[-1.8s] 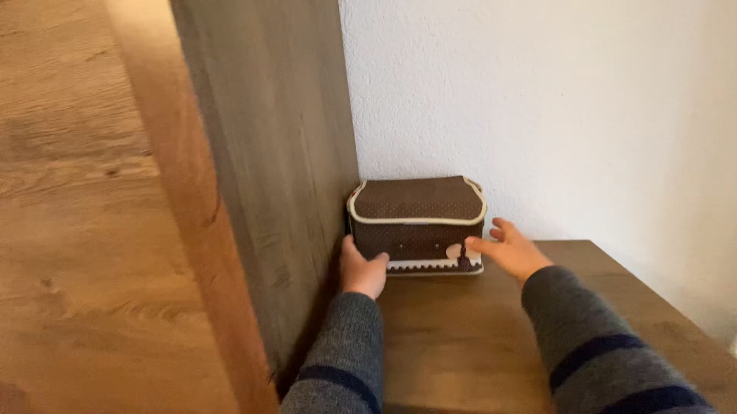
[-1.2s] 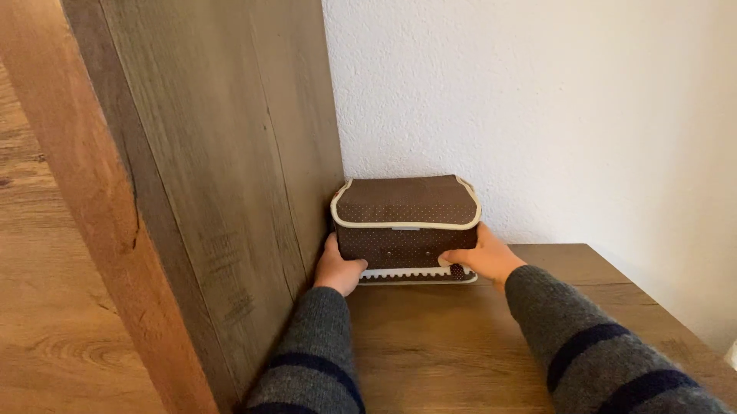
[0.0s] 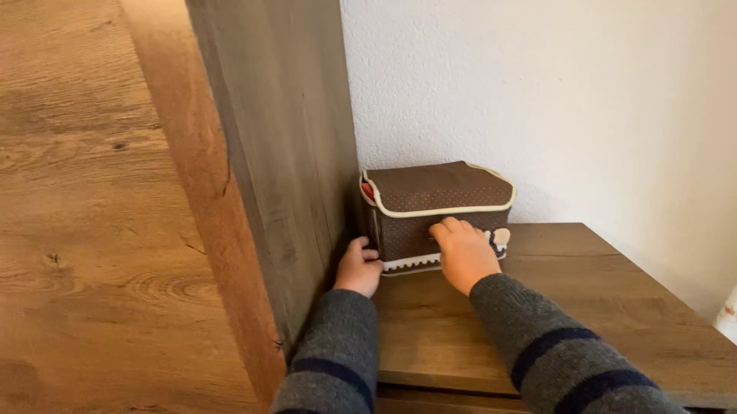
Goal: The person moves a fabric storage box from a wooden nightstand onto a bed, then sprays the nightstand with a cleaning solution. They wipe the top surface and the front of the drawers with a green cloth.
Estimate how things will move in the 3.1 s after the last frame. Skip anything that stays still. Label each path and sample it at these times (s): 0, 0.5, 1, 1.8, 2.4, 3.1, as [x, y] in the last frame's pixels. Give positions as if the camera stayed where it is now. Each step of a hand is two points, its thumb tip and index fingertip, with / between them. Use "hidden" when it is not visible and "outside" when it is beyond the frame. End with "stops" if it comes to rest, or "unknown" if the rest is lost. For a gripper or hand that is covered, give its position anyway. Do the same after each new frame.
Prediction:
brown polka-dot fabric storage box: [439, 217] [435, 220] [432, 216] [441, 233] [452, 291] [464, 320]
left hand: [379, 263]/[364, 242] [379, 267]/[369, 246] [377, 268]/[369, 247] [348, 229]/[351, 228] [319, 275]/[344, 260] [309, 285]/[350, 286]
right hand: [447, 254]/[438, 236] [449, 246]/[448, 241] [451, 233]/[448, 233] [454, 274]/[455, 262] [466, 345]/[462, 356] outside/[701, 282]

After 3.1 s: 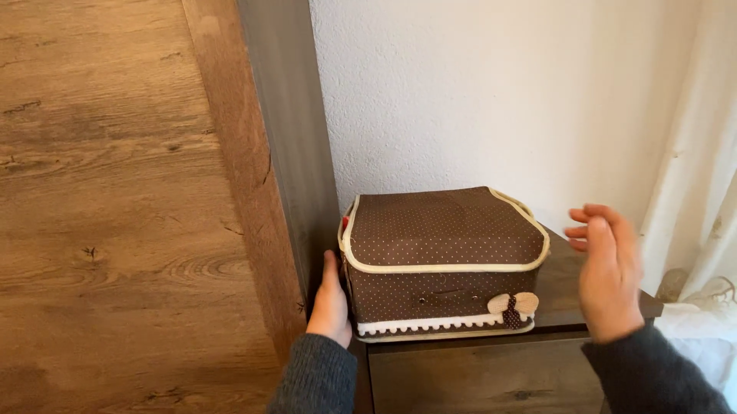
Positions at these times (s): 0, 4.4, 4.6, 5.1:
brown polka-dot fabric storage box: [443, 263] outside outside hidden
right hand: [601, 223]/[583, 211] outside outside unknown

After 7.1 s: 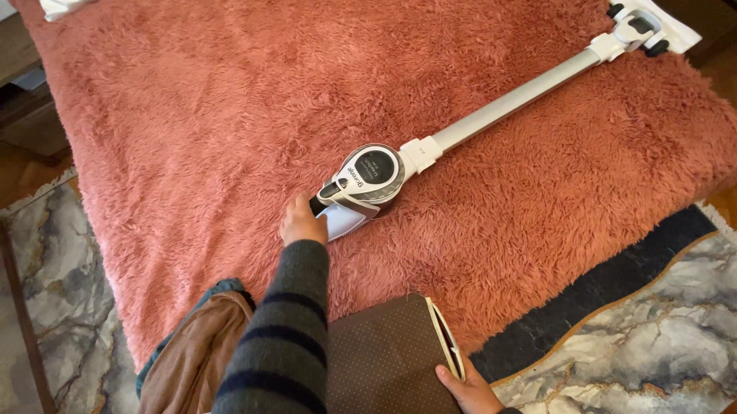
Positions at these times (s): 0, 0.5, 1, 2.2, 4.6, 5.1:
brown polka-dot fabric storage box: [389, 359] [380, 362] [371, 359] [318, 291] hidden hidden
white stick vacuum cleaner: [419, 155] [401, 152] [401, 152] [401, 152] hidden hidden
left hand: [322, 219]/[306, 196] [342, 381]/[297, 370] [336, 359]/[321, 344] [222, 411]/[221, 383] unknown
right hand: [441, 365]/[439, 344] [440, 354]/[443, 337] [433, 336]/[434, 314] [472, 341]/[491, 324] unknown

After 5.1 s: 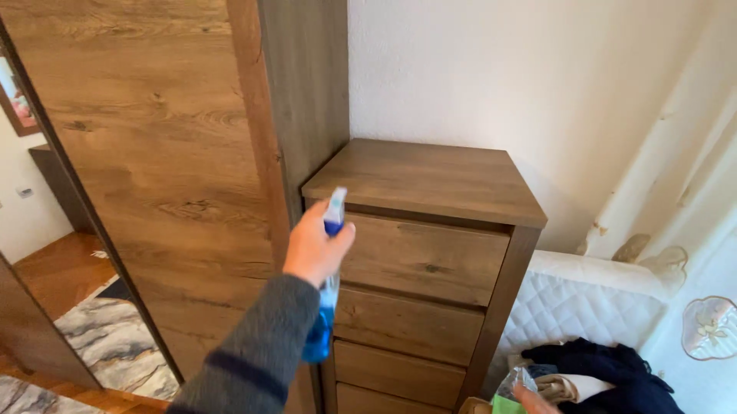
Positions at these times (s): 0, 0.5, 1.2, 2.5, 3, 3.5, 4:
blue spray bottle: [326, 287] [330, 235] [411, 219] [371, 353] [387, 395] outside outside
left hand: [352, 228]/[343, 209] [348, 179]/[341, 182] [434, 174]/[429, 165] [382, 345]/[376, 324] [394, 406]/[389, 374] outside/[354, 410] outside

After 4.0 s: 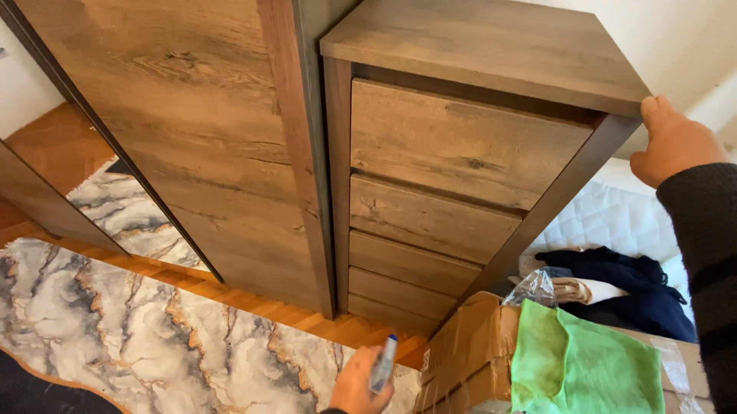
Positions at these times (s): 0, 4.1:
right hand: [645, 156]/[650, 126] [358, 367]/[355, 326]

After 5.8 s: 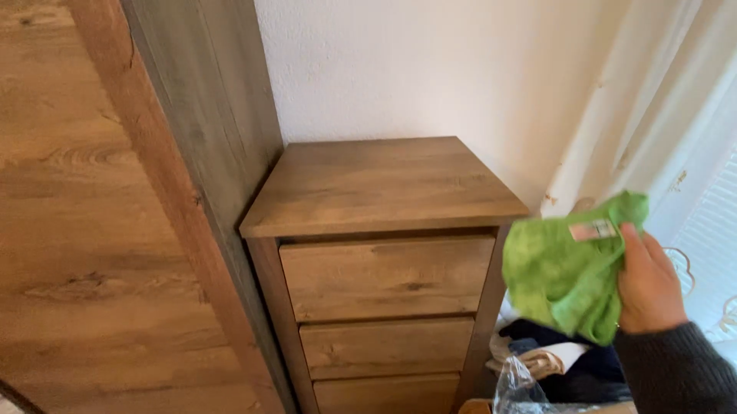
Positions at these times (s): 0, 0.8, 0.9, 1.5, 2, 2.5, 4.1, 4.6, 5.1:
green cleaning cloth: [572, 268] [459, 201] [457, 200] [430, 190] [352, 213] [477, 215] [469, 204] [449, 168] [378, 169]
right hand: [622, 231]/[600, 227] [433, 201]/[452, 187] [432, 201]/[452, 186] [400, 190]/[414, 175] [335, 216]/[333, 202] [460, 214]/[466, 188] [450, 203]/[454, 187] [436, 166]/[444, 155] [360, 172]/[364, 158]

